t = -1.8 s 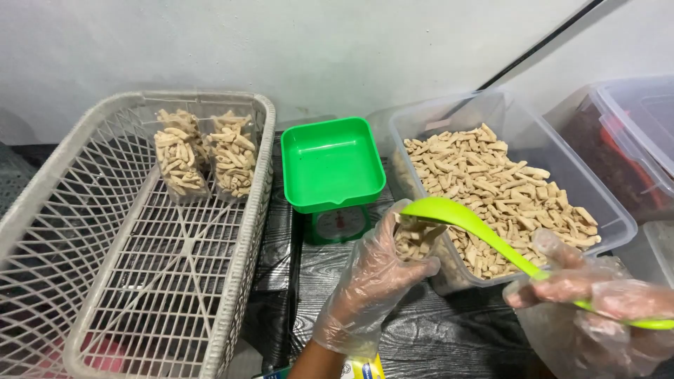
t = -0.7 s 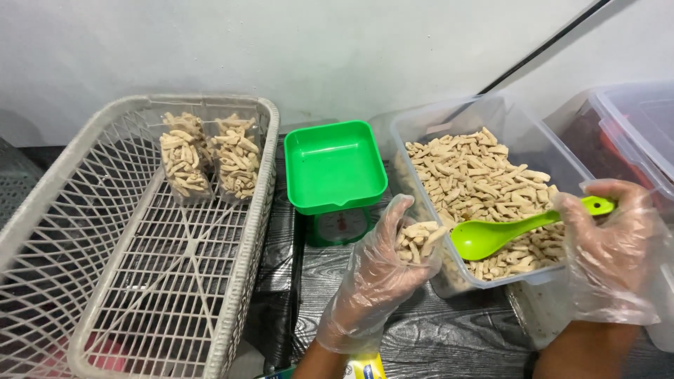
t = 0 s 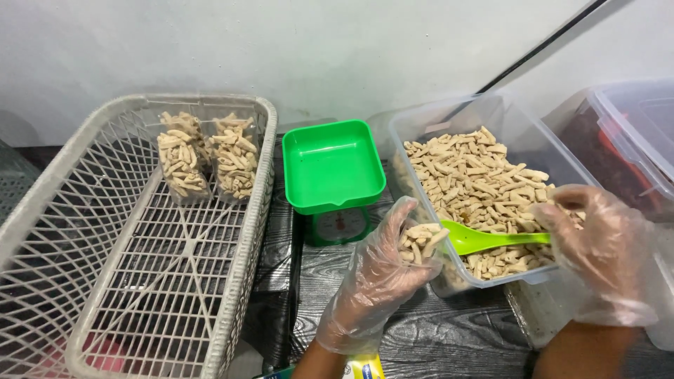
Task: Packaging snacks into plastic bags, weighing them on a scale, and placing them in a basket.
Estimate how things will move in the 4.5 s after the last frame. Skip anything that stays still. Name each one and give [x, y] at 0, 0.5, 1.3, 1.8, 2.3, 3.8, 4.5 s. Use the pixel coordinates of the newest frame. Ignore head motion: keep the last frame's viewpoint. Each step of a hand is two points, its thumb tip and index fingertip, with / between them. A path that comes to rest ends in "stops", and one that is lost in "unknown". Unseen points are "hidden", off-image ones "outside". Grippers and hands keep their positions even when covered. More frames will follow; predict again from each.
lime green plastic ladle: [511, 239] [540, 240] stops
clear bag of snack sticks: [421, 244] [422, 244] [437, 258] [484, 226] [481, 223] [482, 216] [483, 214]
left hand: [443, 267]/[409, 201] [443, 262]/[411, 202] [453, 295]/[448, 224] [417, 250]/[414, 221] [413, 240]/[416, 228] [407, 230]/[408, 244] [413, 237]/[408, 246]
right hand: [541, 201]/[550, 193] [432, 262]/[427, 259] [458, 255]/[468, 264] [573, 197]/[555, 200] [573, 203]/[551, 206] [562, 209]/[544, 204] [561, 207]/[544, 196]

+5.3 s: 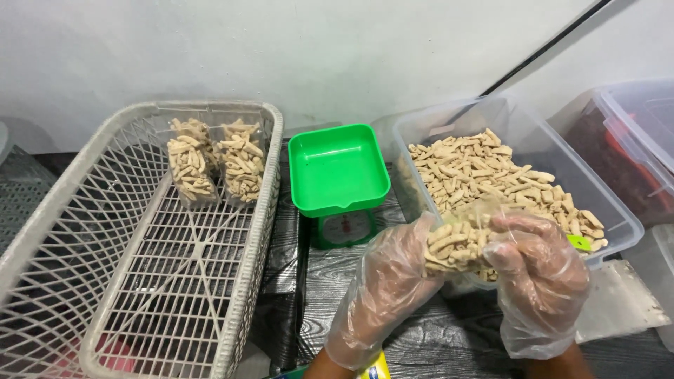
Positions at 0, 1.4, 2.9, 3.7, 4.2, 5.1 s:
clear bag of snack sticks: [461, 245] [395, 266] [425, 287] [423, 278] [430, 279] [427, 284]
left hand: [462, 266]/[440, 225] [393, 294]/[401, 245] [431, 314]/[451, 281] [435, 303]/[446, 267] [440, 304]/[448, 265] [441, 307]/[457, 271]
right hand: [495, 246]/[496, 252] [416, 275]/[406, 268] [449, 296]/[431, 276] [451, 288]/[439, 267] [463, 283]/[453, 264] [452, 301]/[427, 272]

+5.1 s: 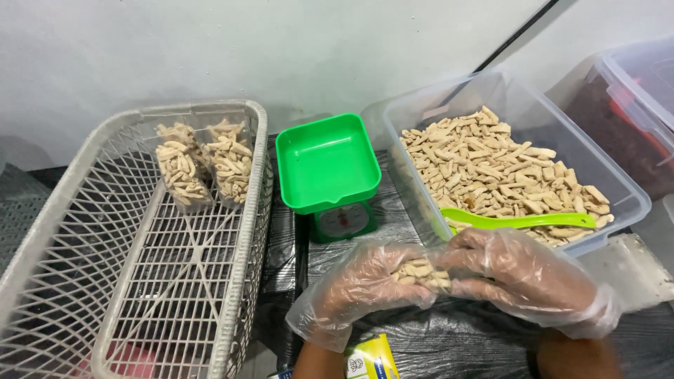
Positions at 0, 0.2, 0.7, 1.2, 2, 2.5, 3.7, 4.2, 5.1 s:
clear bag of snack sticks: [423, 275] [422, 272] [425, 273] [428, 268] [423, 275] [428, 271] [428, 278] [426, 275] [423, 253]
left hand: [435, 299]/[452, 259] [433, 294]/[445, 263] [435, 297]/[450, 259] [433, 295]/[446, 252] [431, 300]/[446, 260] [438, 290]/[436, 274] [438, 300]/[452, 267] [439, 299]/[454, 261] [447, 284]/[433, 220]
right hand: [451, 289]/[424, 261] [452, 286]/[437, 264] [447, 283]/[432, 266] [489, 261]/[474, 250] [458, 290]/[433, 259] [450, 283]/[438, 263] [461, 280]/[428, 265] [464, 273]/[457, 261] [462, 257]/[454, 236]

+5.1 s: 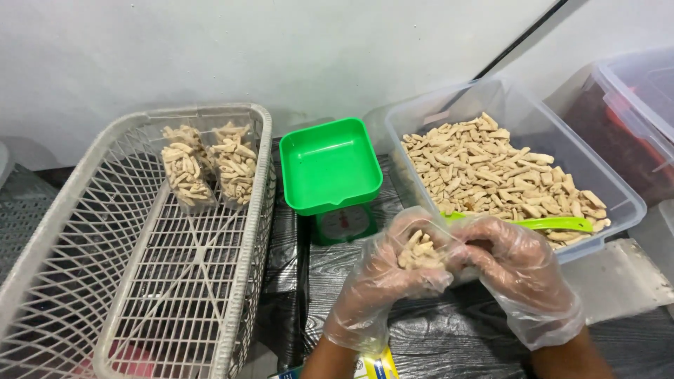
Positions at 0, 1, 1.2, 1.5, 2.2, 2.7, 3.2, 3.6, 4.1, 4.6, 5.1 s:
clear bag of snack sticks: [423, 253] [412, 216] [379, 191] [333, 146] [327, 157] [328, 157] [326, 158] [355, 159] stops
green kitchen scale: [333, 180] [333, 180] [333, 180] [333, 180] [333, 180] [333, 180] [333, 180] [333, 180] [334, 181] [358, 188] [356, 195]
left hand: [446, 283]/[434, 221] [391, 229]/[385, 198] [361, 190]/[357, 158] [325, 129]/[293, 89] [317, 138]/[286, 110] [317, 140]/[283, 110] [316, 141]/[273, 112] [297, 231]/[290, 232] [338, 234]/[313, 210] [357, 233]/[327, 194] [359, 241]/[326, 204]
right hand: [461, 257]/[454, 237] [447, 188]/[457, 188] [422, 136]/[436, 139] [354, 86]/[362, 94] [350, 105]/[350, 108] [349, 105]/[353, 120] [350, 110]/[355, 118] [393, 205]/[385, 228] [359, 231]/[367, 211] [375, 223]/[384, 195] [369, 236]/[381, 212]

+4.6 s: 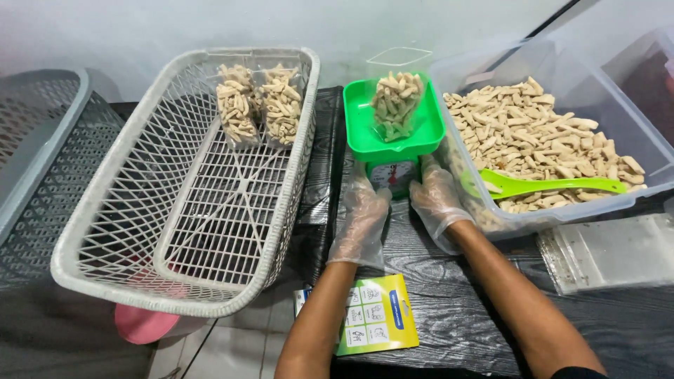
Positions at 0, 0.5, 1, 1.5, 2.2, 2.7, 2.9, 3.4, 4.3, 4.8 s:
clear bag of snack sticks: [396, 100] [396, 100] [396, 100] [396, 100] [400, 97] [397, 171] [395, 177] [401, 149] [211, 117] [207, 123]
left hand: [388, 180]/[362, 143] [389, 185]/[361, 151] [372, 158]/[325, 121] [390, 105]/[345, 59] [385, 72]/[382, 54] [368, 138]/[382, 134] [366, 142]/[381, 145] [361, 70]/[379, 100] [172, 93]/[159, 75] [204, 135]/[194, 118]
right hand: [404, 177]/[416, 153] [398, 184]/[411, 165] [456, 170]/[438, 154] [416, 79]/[409, 43] [426, 31]/[431, 34] [435, 134]/[442, 89] [431, 141]/[446, 103] [431, 100]/[439, 26] [214, 73]/[217, 79] [209, 97]/[193, 91]

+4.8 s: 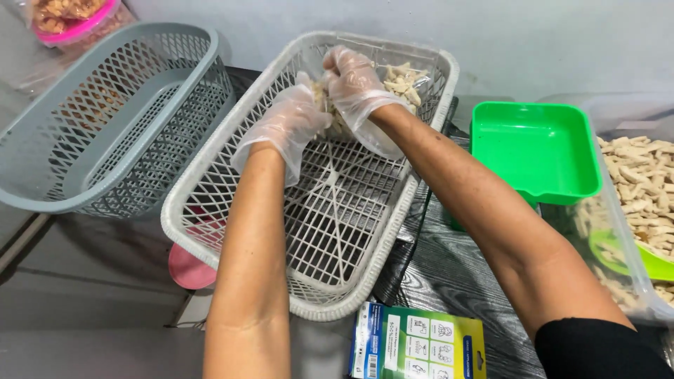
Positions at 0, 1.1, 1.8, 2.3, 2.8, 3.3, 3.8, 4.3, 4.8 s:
clear bag of snack sticks: [329, 111] hidden [331, 126] stops
empty clear plastic bag: hidden hidden outside outside outside outside [647, 360] [630, 344] [611, 339]
left hand: [325, 123]/[320, 103] [356, 128]/[339, 137] outside/[628, 357] outside outside outside outside/[625, 286] outside/[610, 279] [642, 372]/[627, 304]
right hand: [335, 83]/[324, 75] [563, 226]/[534, 195] outside outside outside outside outside outside [630, 360]/[632, 342]

